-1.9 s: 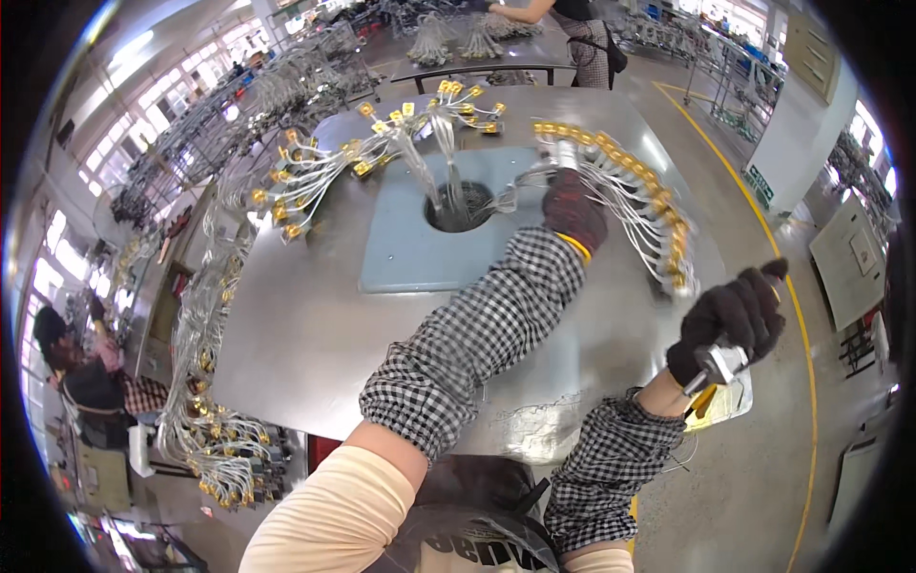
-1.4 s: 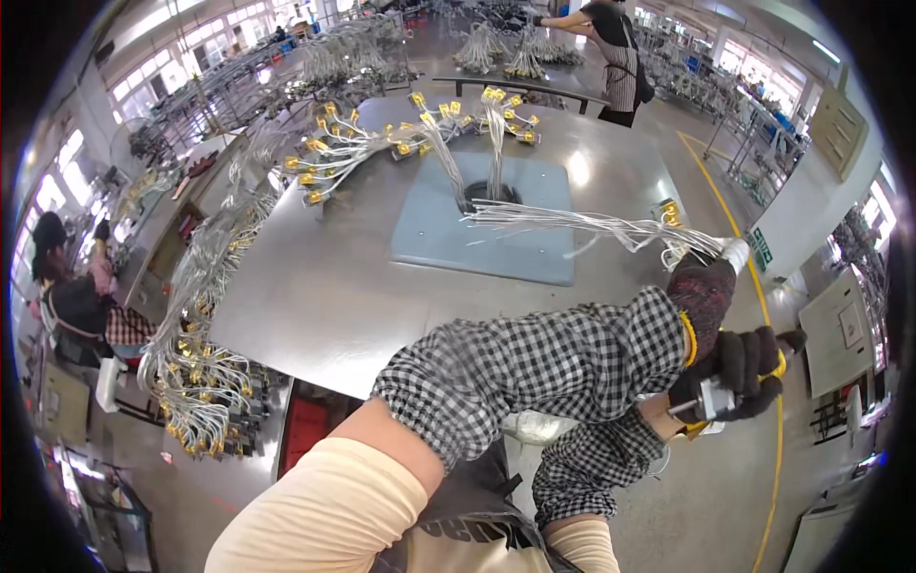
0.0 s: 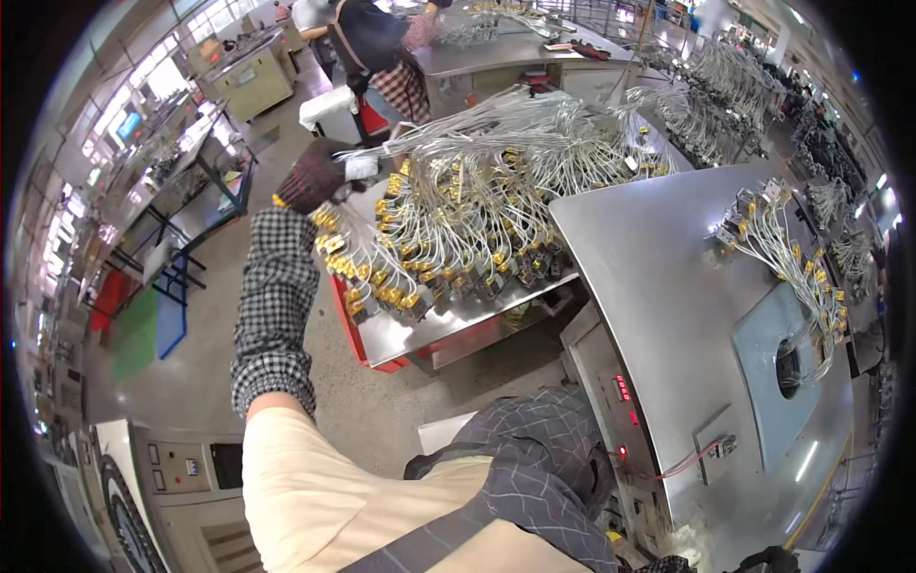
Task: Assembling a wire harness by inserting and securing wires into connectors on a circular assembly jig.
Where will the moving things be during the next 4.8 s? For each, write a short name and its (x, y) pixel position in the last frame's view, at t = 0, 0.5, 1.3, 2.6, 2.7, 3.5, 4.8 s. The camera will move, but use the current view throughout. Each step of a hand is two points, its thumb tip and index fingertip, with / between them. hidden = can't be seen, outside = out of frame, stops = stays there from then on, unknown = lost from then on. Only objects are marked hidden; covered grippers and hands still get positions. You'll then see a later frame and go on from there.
electric screwdriver with yellow tape: outside hidden (787, 490) (782, 483) (782, 479) (815, 475) (771, 498)
bundle of wired metal switches with yellow tags: (365, 215) (440, 208) hidden hidden hidden hidden hidden
bundle of wired metal switches with yellow tags: (766, 236) (766, 236) (747, 232) (770, 324) (764, 319) stops
metal switch with white lead: hidden hidden hidden hidden hidden (744, 428) (733, 446)
left hand: (376, 162)/(373, 160) (414, 141)/(395, 114) (779, 313)/(779, 302) (753, 402)/(776, 399) (738, 407)/(762, 406) (728, 458)/(779, 418) (711, 436)/(741, 418)

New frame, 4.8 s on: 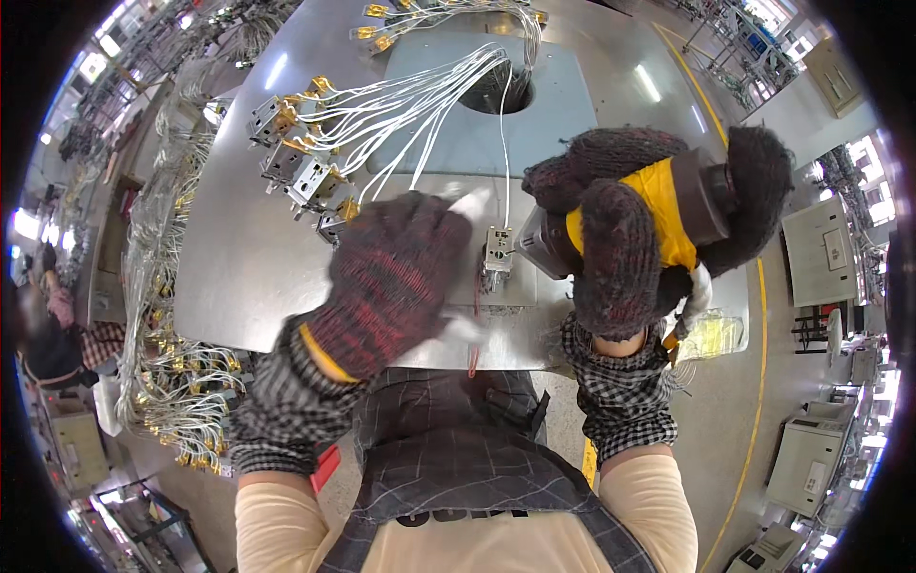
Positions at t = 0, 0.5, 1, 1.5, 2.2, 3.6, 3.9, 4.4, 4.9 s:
electric screwdriver with yellow tape: (630, 218) (657, 200) (645, 207) (629, 203) (651, 209) (632, 318) (663, 301) (640, 229) (626, 229)
metal switch with white lead: hidden hidden hidden hidden (496, 251) (534, 269) (525, 262) (512, 258) (496, 240)
left hand: (463, 277)/(463, 226) (479, 295)/(490, 226) (505, 281)/(500, 211) (411, 294)/(449, 236) (503, 284)/(494, 220) (531, 311)/(530, 236) (534, 314)/(536, 227) (503, 309)/(506, 230) (519, 293)/(505, 203)
right hand: (588, 201)/(532, 180) (634, 187)/(692, 129) (691, 193)/(738, 145) (652, 184)/(589, 144) (697, 197)/(778, 158) (635, 355)/(639, 248) (698, 343)/(698, 247) (669, 259)/(655, 189) (673, 236)/(661, 125)

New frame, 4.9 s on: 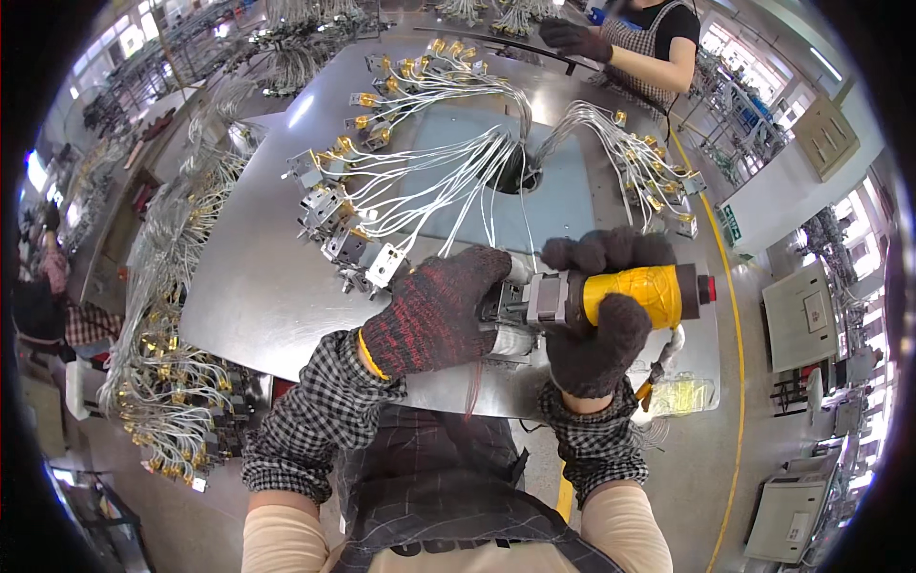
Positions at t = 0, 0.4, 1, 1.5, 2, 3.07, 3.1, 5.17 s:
electric screwdriver with yellow tape: (615, 297) (624, 334) (653, 300) (724, 333) (673, 245) (617, 298) (620, 299) (614, 291)
metal switch with white lead: (507, 302) (505, 312) (531, 321) (550, 308) (550, 308) hidden hidden hidden
metal switch with white lead: hidden hidden hidden (494, 308) (488, 305) (504, 314) (503, 313) (532, 324)
left hand: (523, 347)/(519, 273) (518, 358)/(520, 276) (538, 369)/(529, 286) (505, 344)/(518, 280) (493, 343)/(505, 286) (513, 352)/(508, 288) (511, 355)/(507, 285) (451, 328)/(462, 271)
right hand: (649, 300)/(649, 219) (677, 373)/(643, 309) (714, 367)/(714, 207) (767, 373)/(784, 281) (666, 228)/(670, 194) (617, 325)/(707, 256) (622, 316)/(697, 259) (577, 272)/(538, 251)

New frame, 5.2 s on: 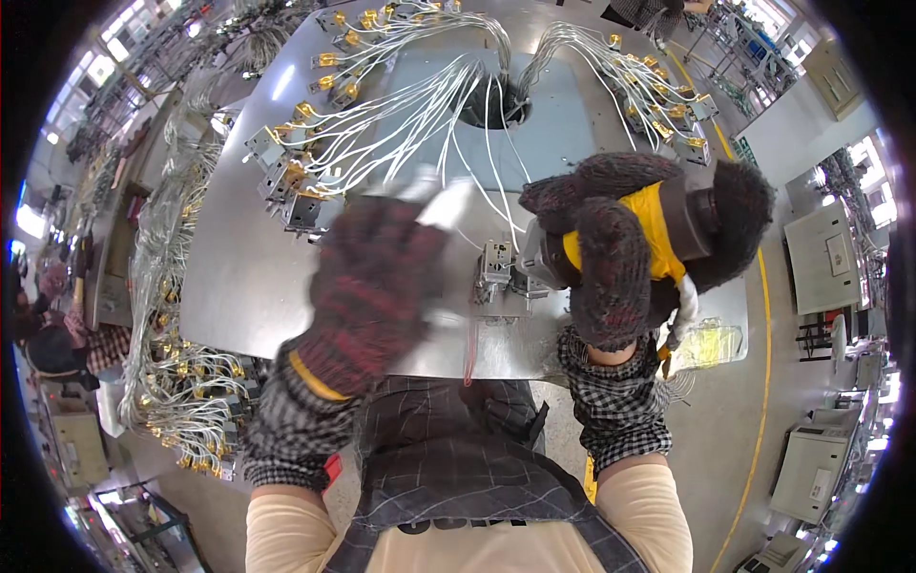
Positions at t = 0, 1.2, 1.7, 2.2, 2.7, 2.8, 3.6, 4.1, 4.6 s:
electric screwdriver with yellow tape: (623, 229) (648, 229) (616, 230) (608, 223) (637, 228) (633, 225) (628, 221) (642, 230) (618, 233)
metal switch with white lead: hidden (487, 260) (529, 284) (529, 284) (529, 284) (529, 284) (529, 284) hidden hidden
metal switch with white lead: hidden hidden hidden (444, 275) (492, 260) (500, 261) (492, 271) (492, 271) hidden
metal switch with white lead: hidden hidden hidden hidden hidden hidden (447, 276) (488, 266) (502, 264)
left hand: (436, 287)/(436, 222) (498, 291)/(500, 225) (451, 302)/(471, 241) (435, 305)/(463, 253) (493, 291)/(492, 233) (503, 288)/(508, 233) (454, 308)/(453, 228) (498, 299)/(496, 232) (497, 307)/(498, 235)
right hand: (577, 209)/(529, 189) (693, 230)/(779, 159) (531, 214)/(640, 103) (673, 187)/(602, 127) (656, 263)/(749, 155) (589, 238)/(556, 205) (698, 229)/(752, 143) (655, 220)/(735, 147) (546, 231)/(598, 143)

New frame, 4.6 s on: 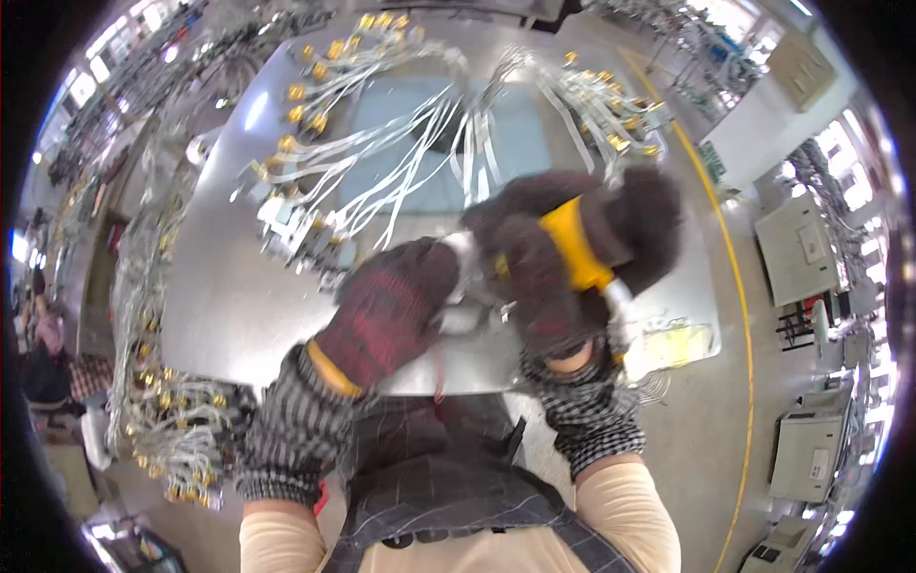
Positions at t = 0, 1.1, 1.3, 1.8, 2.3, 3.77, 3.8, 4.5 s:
electric screwdriver with yellow tape: (565, 246) (600, 232) (601, 235) (588, 238) (595, 241) (568, 242) (566, 242) (584, 238)
metal switch with white lead: (465, 284) (504, 299) (504, 299) (504, 299) (504, 299) hidden hidden hidden
metal switch with white lead: hidden hidden hidden hidden hidden (422, 306) (422, 304) (454, 281)
left hand: (464, 324)/(461, 257) (475, 323)/(454, 258) (483, 318)/(465, 255) (477, 313)/(457, 254) (479, 322)/(460, 258) (440, 333)/(445, 251) (439, 335)/(447, 254) (459, 310)/(461, 250)
right hand: (498, 249)/(544, 165) (632, 219)/(625, 159) (542, 252)/(532, 210) (587, 213)/(688, 152) (576, 248)/(595, 173) (564, 233)/(589, 162) (574, 232)/(602, 159) (594, 233)/(713, 150)

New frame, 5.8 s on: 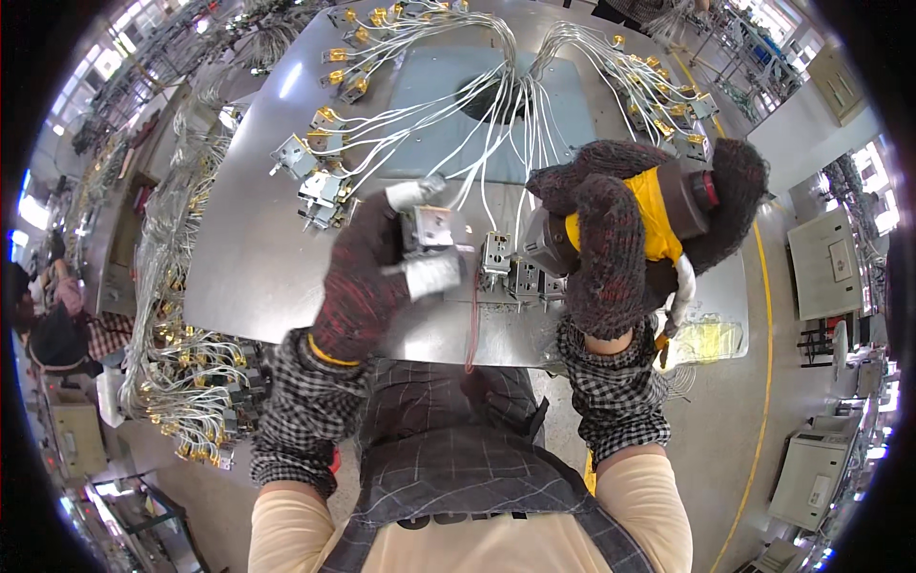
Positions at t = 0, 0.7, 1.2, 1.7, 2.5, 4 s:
electric screwdriver with yellow tape: (623, 219) (679, 207) (620, 215) (614, 218) (656, 214) (657, 205)
metal switch with white lead: (429, 229) (520, 245) (503, 249) (495, 246) (495, 246) hidden
metal switch with white lead: hidden (379, 214) (379, 214) (407, 221) (482, 245) hidden
left hand: (457, 266)/(437, 198) (508, 267)/(522, 199) (509, 290)/(507, 220) (425, 251)/(411, 181) (507, 288)/(499, 209) (481, 285)/(478, 213)
right hand: (583, 215)/(582, 155) (689, 182)/(749, 143) (628, 200)/(682, 138) (669, 224)/(645, 156) (670, 189)/(751, 146) (624, 188)/(606, 138)

